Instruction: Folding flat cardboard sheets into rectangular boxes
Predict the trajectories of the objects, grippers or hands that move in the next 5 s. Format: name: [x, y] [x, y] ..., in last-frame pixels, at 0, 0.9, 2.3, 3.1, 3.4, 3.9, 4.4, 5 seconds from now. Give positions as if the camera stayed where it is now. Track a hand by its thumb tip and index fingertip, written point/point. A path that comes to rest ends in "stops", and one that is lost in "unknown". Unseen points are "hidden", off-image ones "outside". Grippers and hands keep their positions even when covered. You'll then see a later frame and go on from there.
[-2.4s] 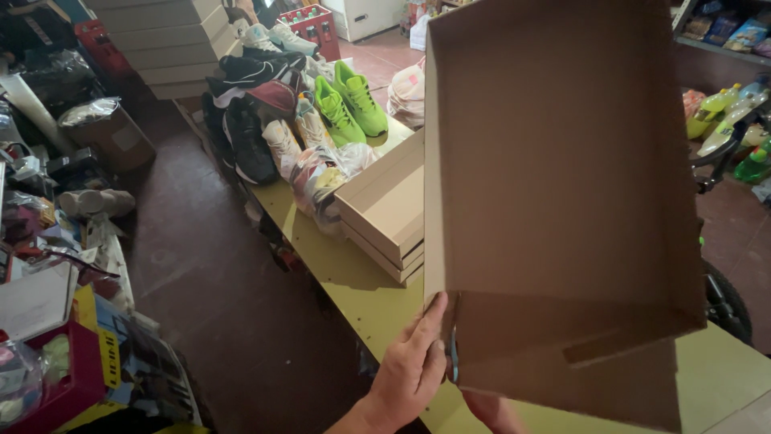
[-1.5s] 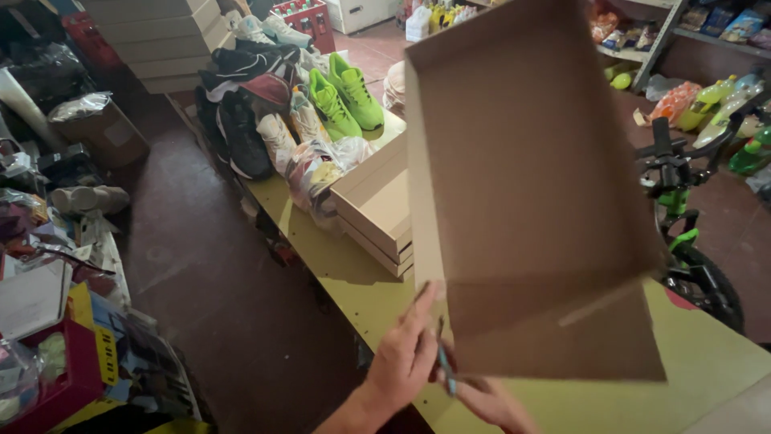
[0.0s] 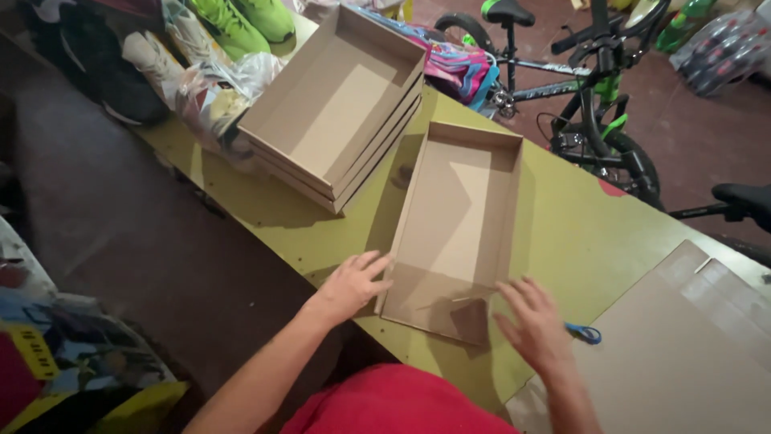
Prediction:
shallow cardboard box: [455, 219] [457, 208] [458, 205] [459, 205] [457, 204] [459, 201] stops
left hand: [365, 290]/[386, 283] [420, 268]/[410, 270] [435, 279]/[431, 263] [448, 272]/[446, 271] [447, 274]/[443, 274] [446, 274]/[450, 270] [463, 235]/[443, 246] [434, 267]/[429, 268]
right hand: [496, 317]/[498, 286] [408, 313]/[402, 290] [462, 281]/[464, 281] [438, 341]/[439, 310] [438, 326]/[438, 316] [461, 272]/[460, 274] [459, 255]/[463, 251] [447, 261]/[456, 267]

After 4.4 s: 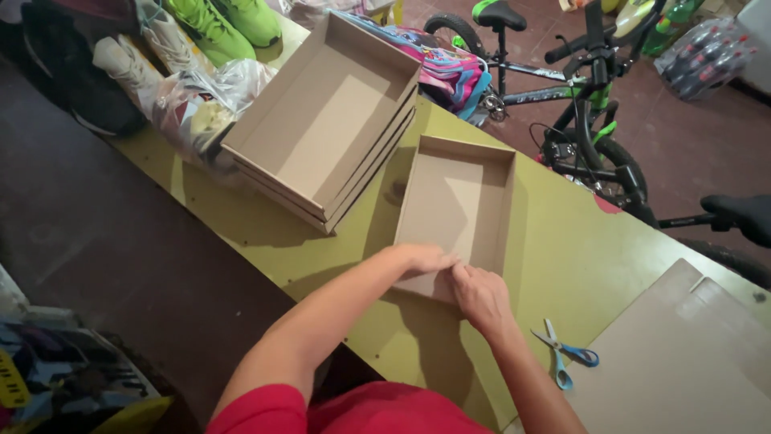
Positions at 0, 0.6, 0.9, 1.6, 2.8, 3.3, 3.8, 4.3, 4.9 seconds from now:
shallow cardboard box: [455, 217] [455, 218] [456, 221] [449, 221] [445, 222] [451, 225] [455, 226] [444, 149] [329, 99]
left hand: [459, 257]/[437, 265] [429, 290]/[423, 292] [421, 291]/[421, 295] [393, 285]/[396, 290] [428, 298]/[427, 302] [406, 290]/[407, 290] [387, 285]/[389, 288] [318, 221]/[333, 232] [276, 184]/[295, 173]
right hand: [455, 278]/[459, 273] [443, 285]/[452, 291] [450, 299]/[449, 305] [485, 317]/[475, 312] [451, 308]/[446, 309] [480, 319]/[464, 314] [483, 311]/[471, 313] [437, 307]/[447, 284] [519, 353]/[562, 332]

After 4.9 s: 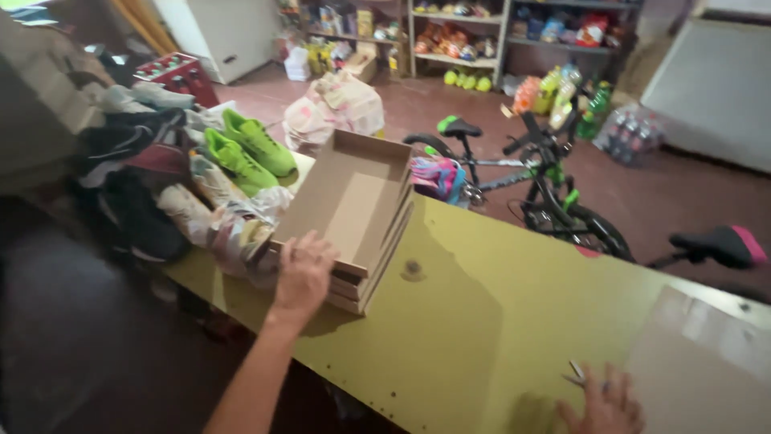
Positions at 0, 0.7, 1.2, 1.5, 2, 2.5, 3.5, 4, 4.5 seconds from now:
blue-handled scissors: [583, 381] outside outside [561, 414] [519, 385] outside outside stops
flat slotted cardboard sheet: [705, 368] [705, 368] [657, 421] [555, 351] [541, 340] [583, 354] [607, 359] stops
left hand: [324, 264]/[337, 254] [474, 426]/[484, 420] outside/[507, 424] outside/[458, 398] outside/[452, 391] outside outside/[502, 433] outside outside/[500, 430]
right hand: [556, 395]/[586, 363] outside outside [544, 411]/[567, 406] [505, 386]/[527, 367] outside/[672, 425] outside outside outside

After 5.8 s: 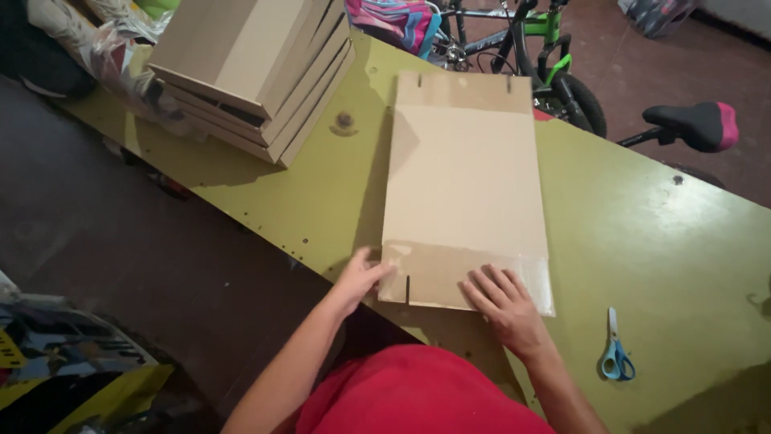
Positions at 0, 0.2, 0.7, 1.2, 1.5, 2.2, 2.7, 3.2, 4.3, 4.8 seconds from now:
blue-handled scissors: [616, 348] [616, 348] [616, 348] [619, 336] [614, 351] [604, 346] [570, 334] [555, 305] [570, 331] [570, 331]
flat slotted cardboard sheet: [464, 189] [469, 186] [483, 172] [448, 99] [457, 154] [448, 173] [447, 178] [440, 181] [429, 167] [429, 172]
left hand: [389, 265]/[375, 249] [403, 264]/[407, 258] [428, 261]/[432, 241] [442, 240]/[417, 190] [414, 244]/[404, 201] [394, 257]/[382, 224] [398, 257]/[371, 234] [391, 258]/[366, 229] [409, 267]/[406, 269] [396, 282]/[399, 278]
right hand: [490, 302]/[463, 285] [493, 299]/[476, 285] [512, 312]/[523, 278] [615, 345]/[627, 343] [603, 369]/[620, 351] [608, 366]/[613, 358] [562, 352]/[561, 342] [544, 315]/[548, 288] [472, 260]/[472, 250] [526, 286]/[512, 261]

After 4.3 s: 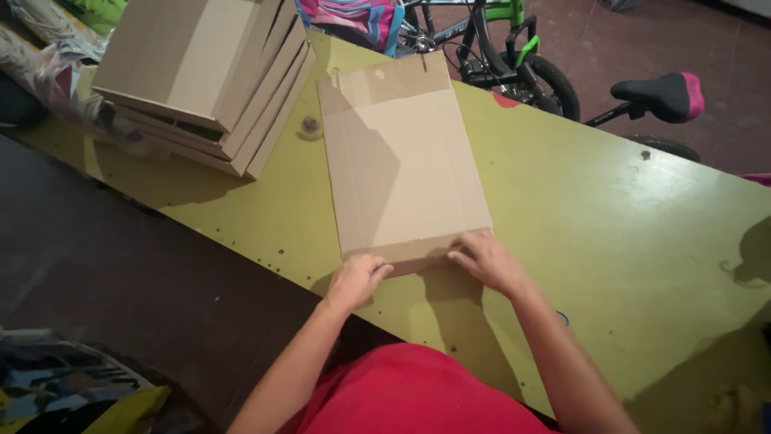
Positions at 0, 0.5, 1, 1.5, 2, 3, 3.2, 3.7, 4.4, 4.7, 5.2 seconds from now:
blue-handled scissors: [561, 318] [561, 318] [561, 318] [561, 318] [561, 318] [561, 318] [561, 318] [561, 318] [535, 306] [545, 314] [536, 316]
flat slotted cardboard sheet: [401, 166] [403, 172] [409, 179] [407, 181] [405, 183] [407, 184] [406, 187] [408, 186] [413, 192] [415, 188] [414, 186]
left hand: [390, 269]/[388, 272] [379, 285]/[383, 281] [368, 297]/[375, 291] [367, 296]/[374, 294] [365, 299]/[372, 294] [357, 322]/[356, 282] [355, 319]/[364, 292] [359, 312]/[360, 286] [364, 287]/[370, 260] [375, 286]/[372, 253] [383, 293]/[379, 252]
right hand: [453, 257]/[452, 247] [509, 278]/[493, 254] [495, 267]/[480, 258] [481, 244]/[484, 245] [479, 241]/[481, 239] [412, 294]/[398, 289] [416, 298]/[402, 292] [417, 300]/[402, 290] [541, 307]/[547, 291] [554, 323]/[564, 301] [548, 333]/[547, 319]

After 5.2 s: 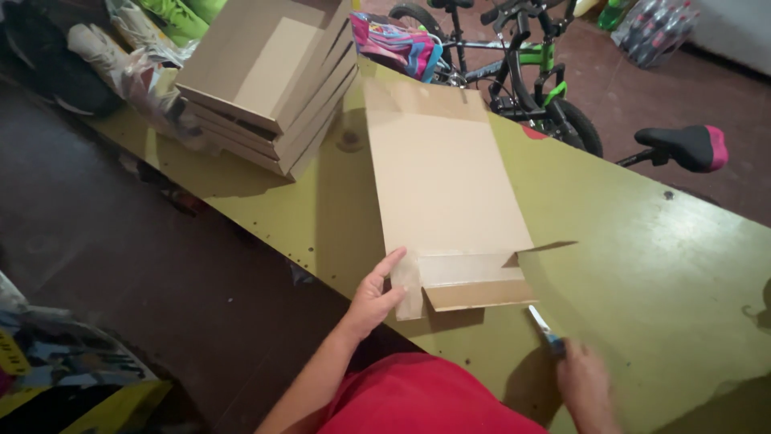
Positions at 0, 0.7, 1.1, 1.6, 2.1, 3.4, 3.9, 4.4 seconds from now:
blue-handled scissors: [548, 335] [449, 315] [450, 310] [449, 311] [449, 312] [448, 322] [445, 320] [438, 322]
flat slotted cardboard sheet: [443, 193] [442, 169] [448, 170] [451, 176] [448, 176] [456, 160] [463, 169] [457, 157]
left hand: [404, 289]/[404, 251] [420, 290]/[417, 246] [425, 295]/[424, 251] [425, 295]/[423, 251] [424, 296]/[422, 252] [424, 299]/[424, 254] [421, 302]/[421, 257] [414, 305]/[415, 260]
right hand: [559, 356]/[559, 343] [447, 338]/[432, 312] [449, 330]/[435, 340] [449, 331]/[439, 343] [449, 332]/[438, 342] [440, 334]/[440, 354] [441, 338]/[434, 352] [432, 338]/[429, 354]

